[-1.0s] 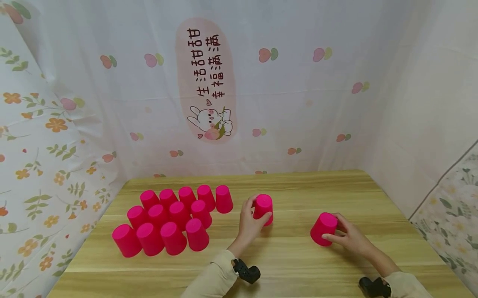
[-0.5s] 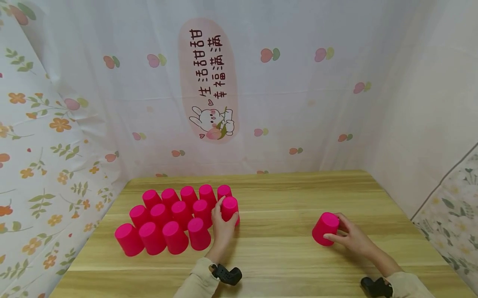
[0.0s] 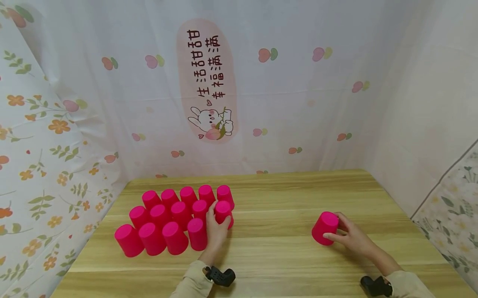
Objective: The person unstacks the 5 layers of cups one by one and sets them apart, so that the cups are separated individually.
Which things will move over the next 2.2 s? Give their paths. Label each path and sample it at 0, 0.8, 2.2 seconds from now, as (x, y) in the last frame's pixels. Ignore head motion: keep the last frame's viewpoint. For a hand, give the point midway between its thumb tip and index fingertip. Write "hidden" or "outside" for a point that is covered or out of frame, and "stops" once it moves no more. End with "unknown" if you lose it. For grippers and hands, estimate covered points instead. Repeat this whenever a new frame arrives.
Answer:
pink plastic cup: (325, 228) (325, 227) (235, 225)
right hand: (328, 228) (329, 227) (235, 224)

